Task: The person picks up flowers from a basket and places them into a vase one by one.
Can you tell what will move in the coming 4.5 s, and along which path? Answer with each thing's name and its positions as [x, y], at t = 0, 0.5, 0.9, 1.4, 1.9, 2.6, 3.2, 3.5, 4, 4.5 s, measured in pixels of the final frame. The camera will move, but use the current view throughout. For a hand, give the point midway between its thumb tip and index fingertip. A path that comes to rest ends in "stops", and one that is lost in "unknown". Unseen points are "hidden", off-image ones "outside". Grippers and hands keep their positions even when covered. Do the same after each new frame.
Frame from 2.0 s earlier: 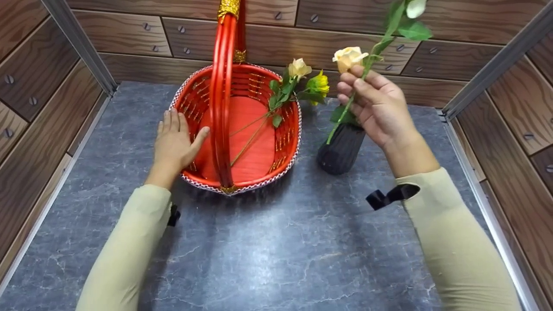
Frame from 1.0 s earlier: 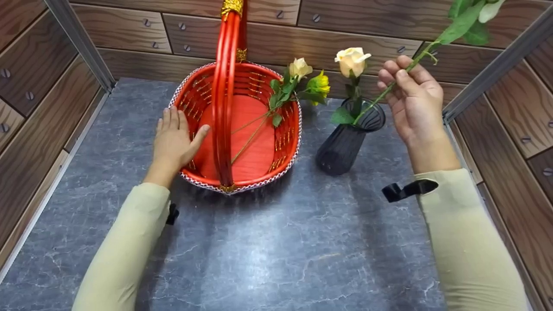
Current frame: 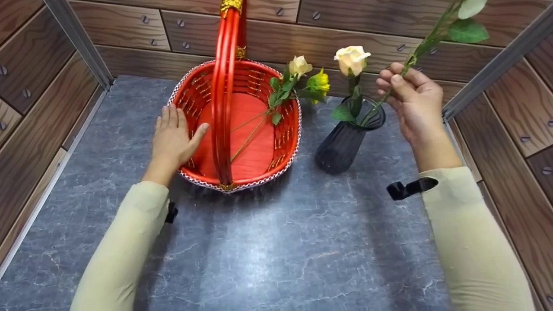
white rose with long leafy stem: [427, 42] [403, 52] [399, 57] [395, 57] [391, 59] [385, 58] [382, 61] [379, 63] [372, 69] [372, 69]
right hand: [395, 79] [380, 91] [376, 94] [378, 93] [377, 94] [375, 100] [375, 100] [374, 103] [380, 106] [361, 110]

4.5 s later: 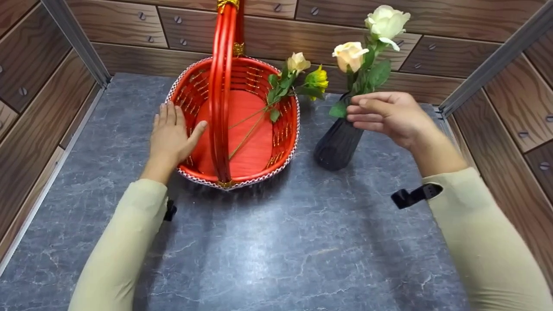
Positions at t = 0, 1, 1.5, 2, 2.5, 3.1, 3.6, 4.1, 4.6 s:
right hand: [359, 107] [303, 119] [288, 125] [282, 123] [277, 123] [278, 120] [277, 118] stops

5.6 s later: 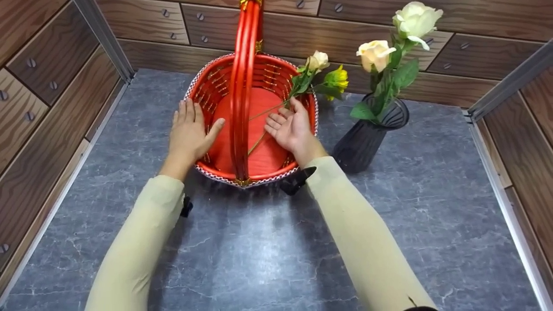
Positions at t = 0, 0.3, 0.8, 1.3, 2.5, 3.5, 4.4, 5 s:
yellow sunflower with stem: [308, 92] [308, 92] [308, 92] [308, 92] [298, 95] [298, 84] [347, 59] [380, 52]
right hand: [293, 111] [288, 113] [288, 112] [283, 108] [289, 106] [290, 108] [328, 98] [357, 90]

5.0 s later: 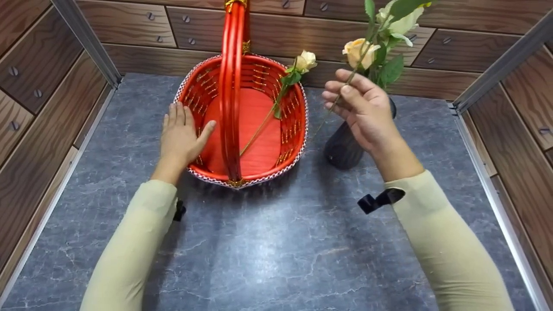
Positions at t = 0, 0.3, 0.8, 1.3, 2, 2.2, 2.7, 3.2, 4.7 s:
yellow sunflower with stem: [365, 50] [381, 47] [411, 42] [435, 37] [447, 39] [443, 42] [426, 44] [413, 50] [395, 61]
right hand: [344, 88] [356, 83] [381, 75] [403, 69] [412, 71] [409, 74] [399, 81] [390, 88] [388, 96]

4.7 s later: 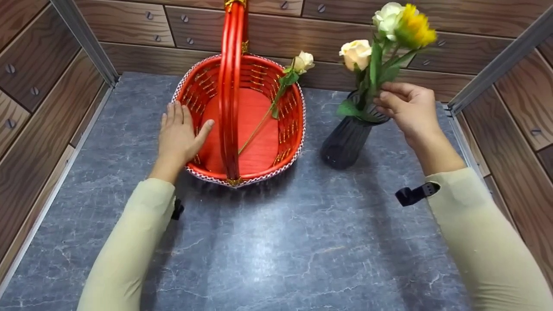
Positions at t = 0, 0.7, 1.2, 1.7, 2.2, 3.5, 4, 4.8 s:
yellow sunflower with stem: [391, 62] [385, 79] stops
right hand: [384, 97] [387, 107] [346, 116] [316, 120] [298, 127] [280, 122] stops

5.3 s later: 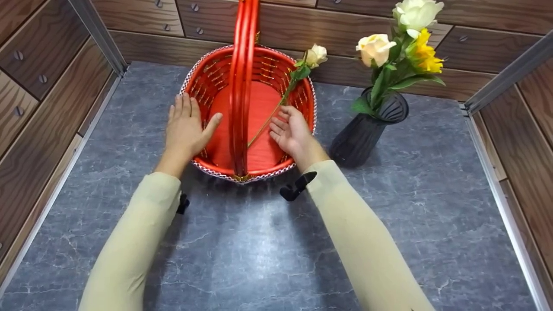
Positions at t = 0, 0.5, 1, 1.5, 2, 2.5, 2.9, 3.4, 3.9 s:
peach rose with leafy stem: [285, 98] [285, 98] [284, 98] [283, 99] [282, 100] [283, 95] [288, 88] [298, 82] [306, 75]
right hand: [287, 117] [288, 118] [284, 115] [281, 110] [278, 110] [277, 108] [282, 105] [290, 101] [296, 96]

